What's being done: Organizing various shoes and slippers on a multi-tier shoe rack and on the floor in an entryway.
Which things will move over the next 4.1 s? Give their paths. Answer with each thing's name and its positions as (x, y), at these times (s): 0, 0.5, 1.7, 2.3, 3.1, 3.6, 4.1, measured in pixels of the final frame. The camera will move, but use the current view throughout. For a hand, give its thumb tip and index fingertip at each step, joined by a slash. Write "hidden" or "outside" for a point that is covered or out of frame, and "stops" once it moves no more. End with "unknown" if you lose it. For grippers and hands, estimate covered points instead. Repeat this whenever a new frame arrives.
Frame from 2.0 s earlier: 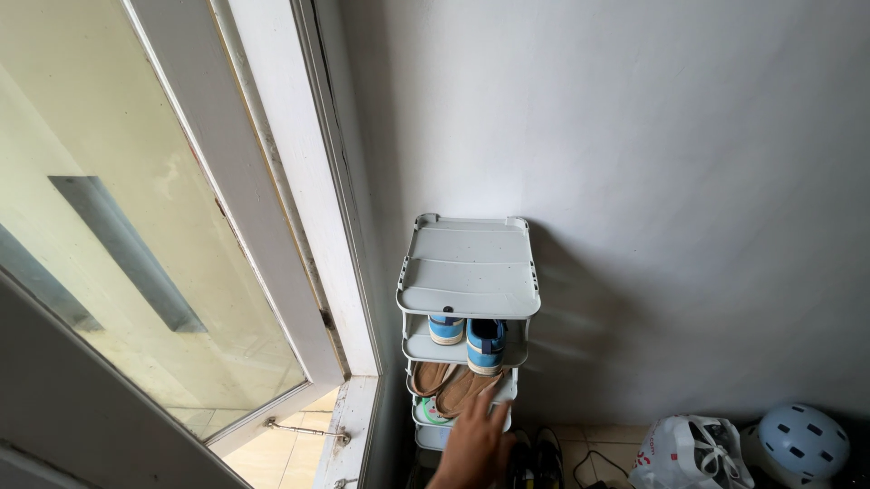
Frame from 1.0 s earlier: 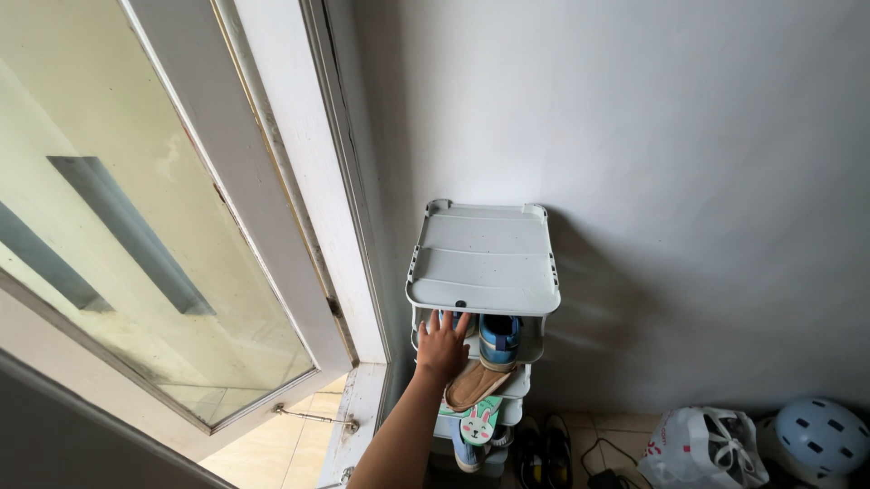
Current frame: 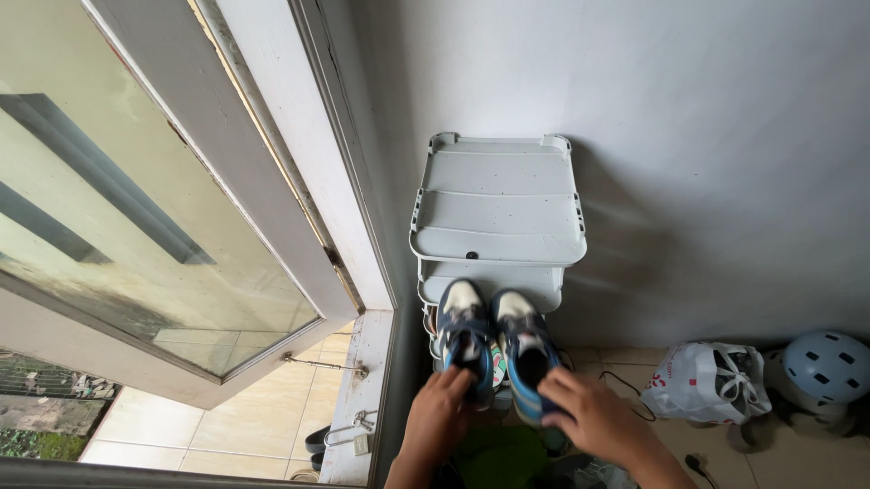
blue and white sneaker: (465, 340) (511, 477) hidden hidden hidden hidden hidden
brown loafer: (444, 324) (444, 324) (434, 312) (441, 328) (487, 475) stops
brown loafer: (485, 342) (485, 342) (475, 327) (494, 356) (518, 451) stops
green bunny flip-flop: (448, 348) (448, 348) (448, 348) (448, 348) (448, 348) (448, 348) (463, 327)
left hand: (472, 405)/(472, 384) outside (428, 325)/(419, 327) (445, 369)/(441, 362) outside (445, 355)/(441, 354) (452, 310)/(449, 322)

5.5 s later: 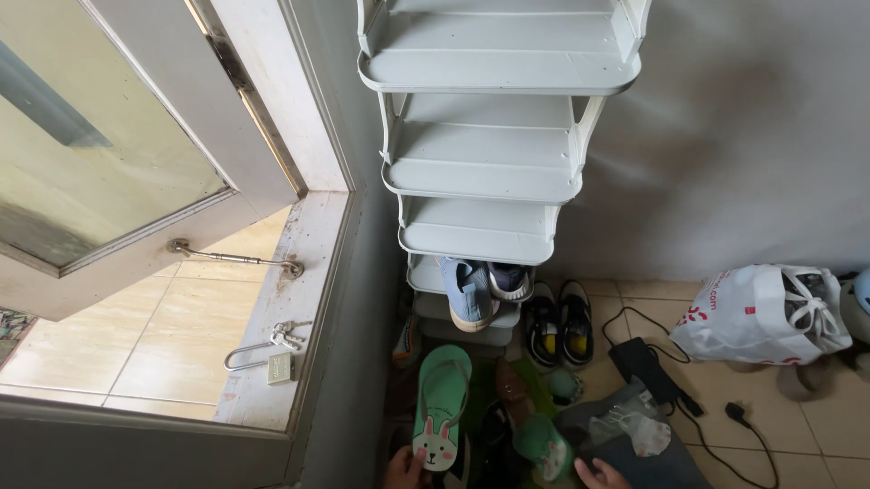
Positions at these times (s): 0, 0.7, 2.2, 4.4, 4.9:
green bunny flip-flop: (440, 405) (408, 469) stops
grey lace-up canvas shoe: (468, 292) (468, 292) (462, 439) stops
dark knit sneaker with white sole: (510, 280) (510, 280) (536, 453) (536, 473) (536, 473)
left hand: (424, 442)/(425, 441) (450, 308)/(435, 310) (447, 472)/(434, 486) unknown

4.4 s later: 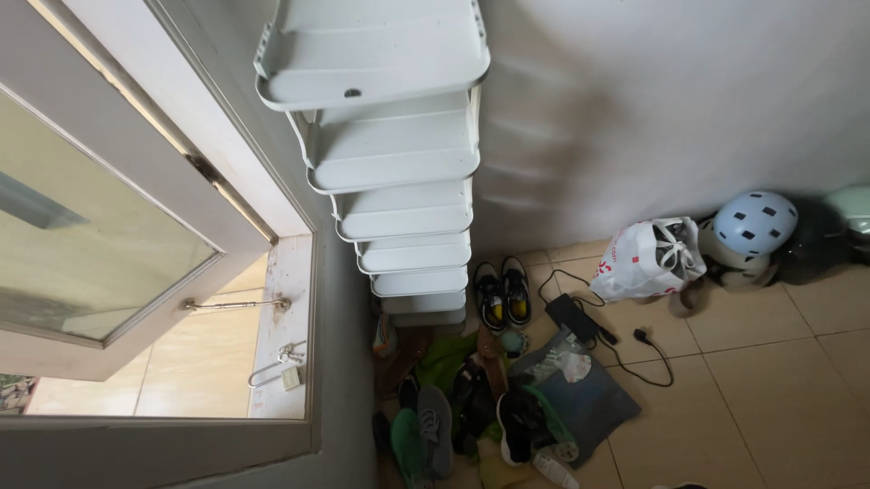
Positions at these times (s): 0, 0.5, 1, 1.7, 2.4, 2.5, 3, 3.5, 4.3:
dark knit sneaker with white sole: (517, 425) (517, 425) (517, 425) (517, 425) (517, 425) (517, 425) (517, 425) (517, 425) (495, 358)
black heeled sandal: (532, 376) (532, 376) (532, 376) (532, 376) (532, 376) (532, 376) (532, 376) (539, 381) (536, 359)

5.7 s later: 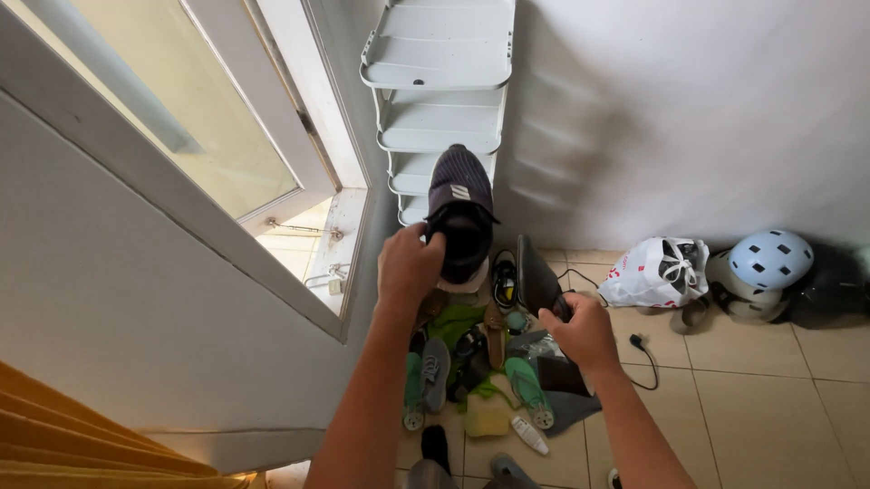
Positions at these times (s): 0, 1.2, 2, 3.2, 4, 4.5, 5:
dark knit sneaker with white sole: (459, 215) (467, 51) (461, 22) stops
black heeled sandal: (540, 283) (505, 218) (440, 139) (416, 114) (423, 90) stops
left hand: (436, 230)/(430, 230) (453, 46)/(445, 69) (445, 208)/(441, 196) (421, 152)/(409, 142) (449, 303)/(448, 269) (507, 340)/(508, 305) (569, 392)/(585, 361)
right hand: (542, 308)/(558, 315) (513, 258)/(530, 266) (439, 147)/(449, 157) (424, 161)/(430, 125) (503, 310)/(523, 276) (559, 377)/(586, 342) (619, 441)/(659, 423)

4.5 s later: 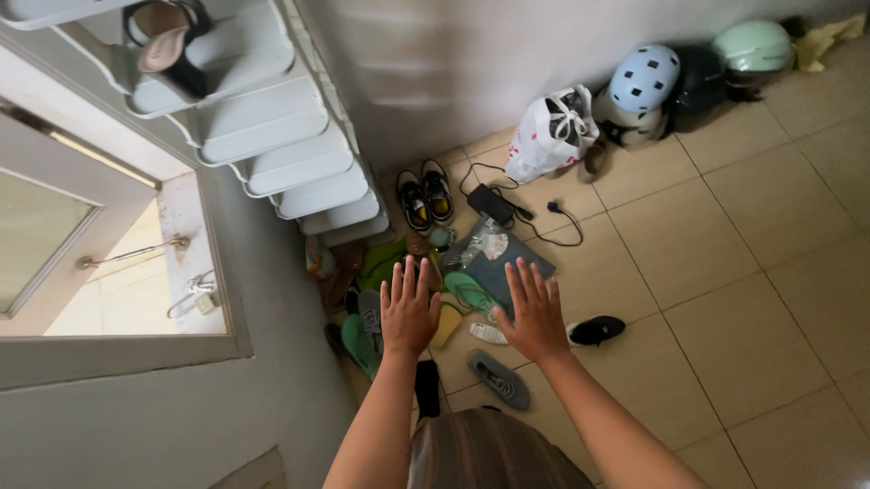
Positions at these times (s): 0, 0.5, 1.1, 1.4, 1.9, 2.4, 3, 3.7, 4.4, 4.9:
dark knit sneaker with white sole: (595, 330) (595, 330) (595, 330) (595, 330) (593, 327) (589, 330) (567, 297) (424, 238) (200, 74) outside
left hand: (437, 294)/(424, 259) (516, 315)/(520, 279) (565, 310)/(579, 285) (564, 306)/(577, 286) (553, 306)/(565, 288) (552, 307)/(562, 287) (554, 301)/(546, 274) (420, 269)/(398, 234) (258, 162)/(212, 126) (205, 45)/(157, 13)
right hand: (498, 309)/(511, 265) (573, 340)/(602, 310) (595, 335)/(623, 318) (584, 328)/(608, 313) (568, 340)/(583, 329) (576, 348)/(579, 343) (568, 338)/(566, 329) (450, 290)/(440, 275) (282, 142)/(253, 84) (284, 41)/outside

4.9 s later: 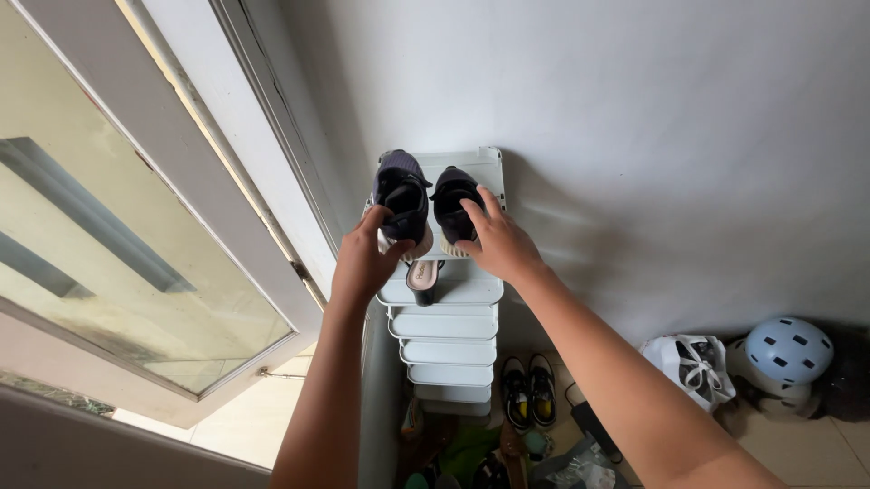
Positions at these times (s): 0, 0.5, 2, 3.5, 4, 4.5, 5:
grey lace-up canvas shoe: (425, 461) (425, 461) (425, 461) (453, 463) (455, 475) outside (474, 473)
grey lace-up canvas shoe: outside outside outside outside outside outside (542, 445)
dark knit sneaker with white sole: (457, 206) (466, 205) hidden hidden hidden hidden (474, 187)
dark knit sneaker with white sole: (401, 201) (416, 204) hidden hidden hidden hidden (423, 185)
left hand: (410, 244)/(389, 220) (421, 237)/(405, 212) (479, 400)/(469, 367) (464, 486)/(453, 468) outside (455, 488)/(457, 484) (497, 481)/(485, 421)
right hand: (459, 246)/(465, 205) (454, 242)/(468, 214) (580, 424)/(583, 391) outside outside outside outside/(559, 470)

